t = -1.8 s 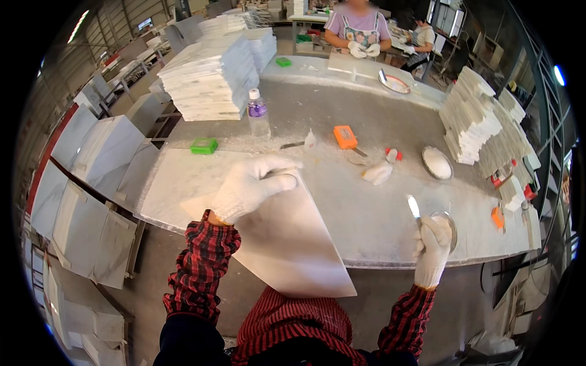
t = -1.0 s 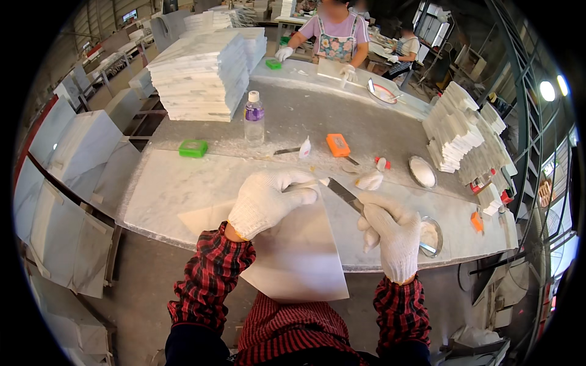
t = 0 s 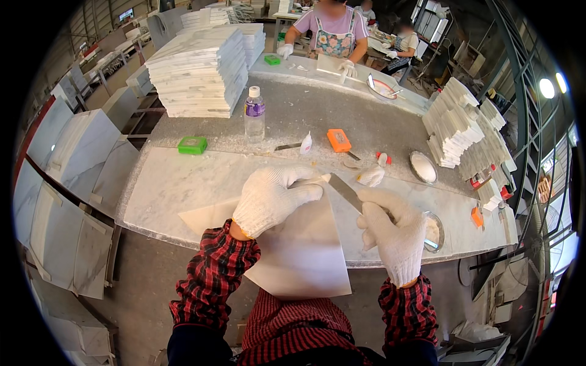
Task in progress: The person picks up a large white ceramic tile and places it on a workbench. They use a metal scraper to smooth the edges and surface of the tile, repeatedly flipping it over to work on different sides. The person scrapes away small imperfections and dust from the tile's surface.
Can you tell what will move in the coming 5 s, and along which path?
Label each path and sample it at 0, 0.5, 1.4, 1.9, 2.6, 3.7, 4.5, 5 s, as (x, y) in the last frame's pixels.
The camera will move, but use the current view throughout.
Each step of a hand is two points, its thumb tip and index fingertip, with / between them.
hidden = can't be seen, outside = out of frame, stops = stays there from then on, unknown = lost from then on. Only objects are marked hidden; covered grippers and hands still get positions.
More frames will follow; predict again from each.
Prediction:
large white marble-patterned tile: (285, 240) (283, 240) (286, 240) (292, 241) (296, 238) (293, 239) (286, 243) (283, 242)
flat metal scraper blade: (347, 192) (344, 192) (367, 195) (432, 237) hidden (435, 235) stops
small white glue bottle with nozzle: (307, 143) (307, 143) (307, 143) (307, 143) (307, 143) (363, 166) (353, 185) (346, 181)
left hand: (314, 195)/(314, 179) (310, 194)/(314, 178) (316, 193)/(318, 180) (315, 194)/(316, 181) (300, 200)/(301, 191) (312, 194)/(312, 184) (311, 195)/(310, 181) (312, 194)/(309, 166)
right hand: (369, 206)/(362, 195) (365, 209)/(358, 196) (388, 213)/(381, 203) (438, 245)/(436, 239) (421, 212)/(422, 207) (354, 179)/(355, 174) (369, 188)/(349, 185) (363, 183)/(354, 184)

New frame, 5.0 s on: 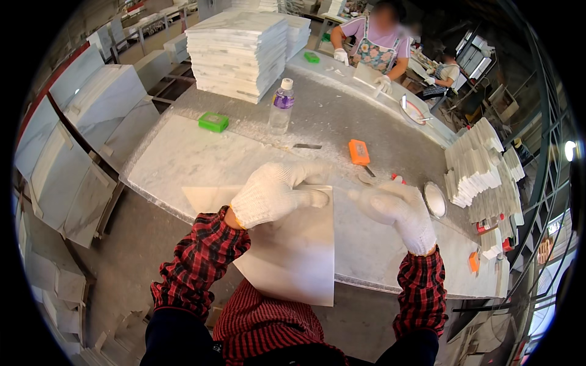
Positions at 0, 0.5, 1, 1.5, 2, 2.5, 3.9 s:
small white glue bottle with nozzle: (358, 196) (356, 195) (356, 194) (356, 195) (357, 194) (357, 192) (345, 156)
left hand: (322, 199)/(325, 171) (320, 203)/(321, 157) (322, 203)/(322, 158) (323, 202)/(325, 159) (318, 197)/(321, 149) (318, 198)/(321, 147) (313, 200)/(312, 149)
right hand: (374, 202)/(365, 200) (373, 199)/(368, 200) (373, 200)/(369, 198) (373, 201)/(370, 200) (375, 200)/(372, 199) (374, 198)/(370, 197) (340, 161)/(349, 158)

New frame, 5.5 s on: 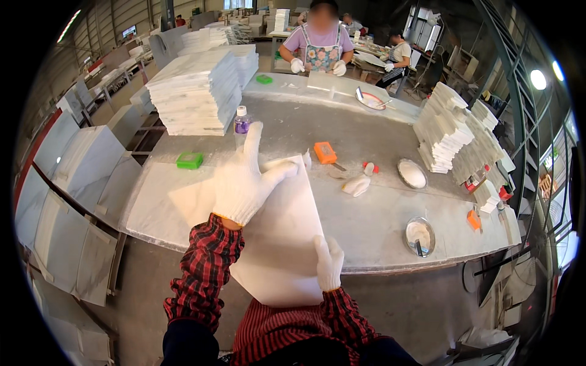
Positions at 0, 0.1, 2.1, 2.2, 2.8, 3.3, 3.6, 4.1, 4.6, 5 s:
large white marble-patterned tile: (267, 224) (269, 228) (310, 235) (312, 234) (311, 232) (302, 226) (298, 227) stops
flat metal scraper blade: (418, 247) (418, 247) (420, 247) (421, 248) (419, 244) (402, 200) (373, 170) (365, 172) stops
left hand: (292, 170)/(256, 124) (291, 175)/(258, 127) (314, 164)/(309, 137) (311, 164)/(307, 138) (302, 167)/(301, 141) (328, 182)/(311, 148) stops
right hand: (320, 236)/(317, 247) (319, 241)/(316, 249) (422, 252)/(423, 251) (424, 253)/(424, 252) (427, 251)/(422, 248) (419, 209)/(410, 205) (400, 176)/(386, 174) (391, 172)/(377, 173) stops

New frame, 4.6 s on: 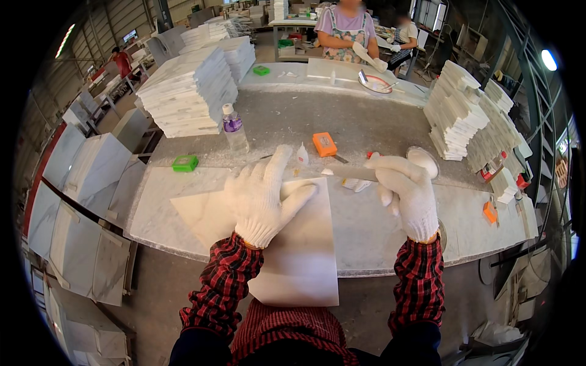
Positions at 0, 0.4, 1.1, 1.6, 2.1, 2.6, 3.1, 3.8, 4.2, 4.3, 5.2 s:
large white marble-patterned tile: (275, 237) (275, 237) (265, 238) (262, 240) (248, 241) (269, 230) (282, 234) (300, 234) (290, 250) (286, 254) (281, 260)
flat metal scraper blade: (351, 172) (351, 172) (425, 205) (436, 238) (430, 246) stops
left hand: (310, 188)/(288, 150) (309, 189)/(287, 150) (321, 185)/(297, 148) (318, 183)/(293, 149) (312, 183)/(287, 154) (186, 251)/(171, 241) (242, 272)/(252, 267) (230, 247)/(227, 250) (250, 229)/(231, 222) (257, 228)/(237, 221) (276, 223)/(261, 212)
right hand: (386, 169)/(368, 170) (385, 170)/(369, 169) (433, 219)/(432, 209) (439, 240)/(441, 238) (347, 235)/(348, 220) (326, 220)/(324, 222) (326, 218)/(328, 226) (409, 260)/(398, 237) (342, 294)/(350, 284) (332, 297)/(339, 289) (319, 304)/(329, 297)

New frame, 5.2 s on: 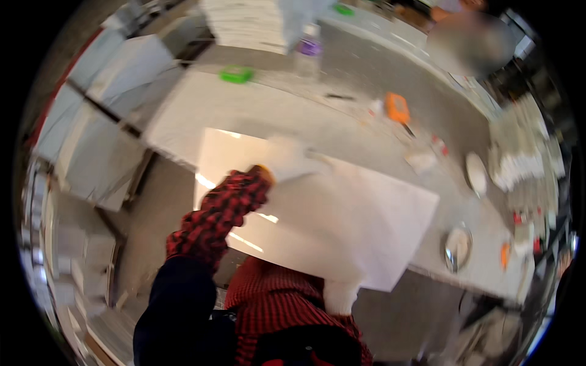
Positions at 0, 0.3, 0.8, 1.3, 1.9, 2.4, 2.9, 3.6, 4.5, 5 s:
large white marble-patterned tile: (311, 210) (331, 209) (328, 219) (326, 226) (332, 222) (343, 223) (358, 223) (369, 228) (386, 232) (390, 237)
flat metal scraper blade: (454, 258) (454, 258) (454, 258) (454, 258) (454, 258) (454, 258) (457, 251) (399, 268) (384, 257) (382, 263)
left hand: (325, 169)/(309, 152) (324, 169)/(326, 137) (302, 275)/(327, 246) (289, 256)/(317, 247) (290, 249)/(319, 238) (336, 268)/(363, 247) (360, 259)/(386, 251) (400, 239)/(412, 221) (413, 228)/(424, 213) (411, 234)/(422, 221)
right hand: (330, 268)/(341, 263) (360, 268)/(343, 255) (359, 269)/(345, 255) (352, 273)/(343, 261) (359, 263)/(347, 251) (421, 290)/(420, 285) (456, 255)/(459, 256) (399, 278)/(396, 271) (392, 265)/(384, 258) (390, 273)/(383, 265)

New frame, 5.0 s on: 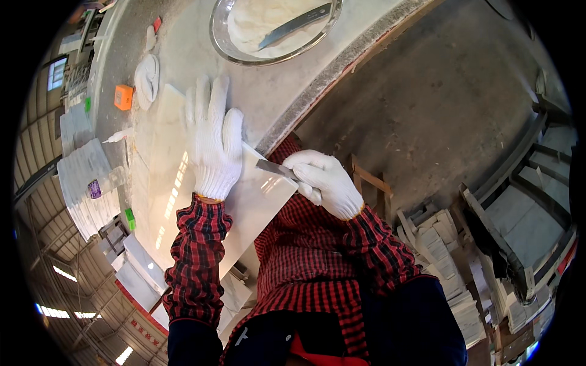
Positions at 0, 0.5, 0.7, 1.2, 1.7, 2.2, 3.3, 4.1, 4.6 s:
large white marble-patterned tile: (206, 183) (207, 185) (207, 184) (204, 183) (207, 185) (207, 186) (208, 183) (209, 185) (206, 198)
flat metal scraper blade: (277, 169) (280, 179) (276, 176) (282, 176) (288, 161) (283, 178) (276, 183) (320, 177) (318, 175)
right hand: (297, 166)/(283, 168) (299, 171)/(285, 175) (297, 167)/(283, 171) (297, 167)/(287, 171) (304, 154)/(294, 158) (304, 168)/(289, 173) (297, 172)/(285, 176) (336, 172)/(327, 175) (322, 198)/(314, 191)

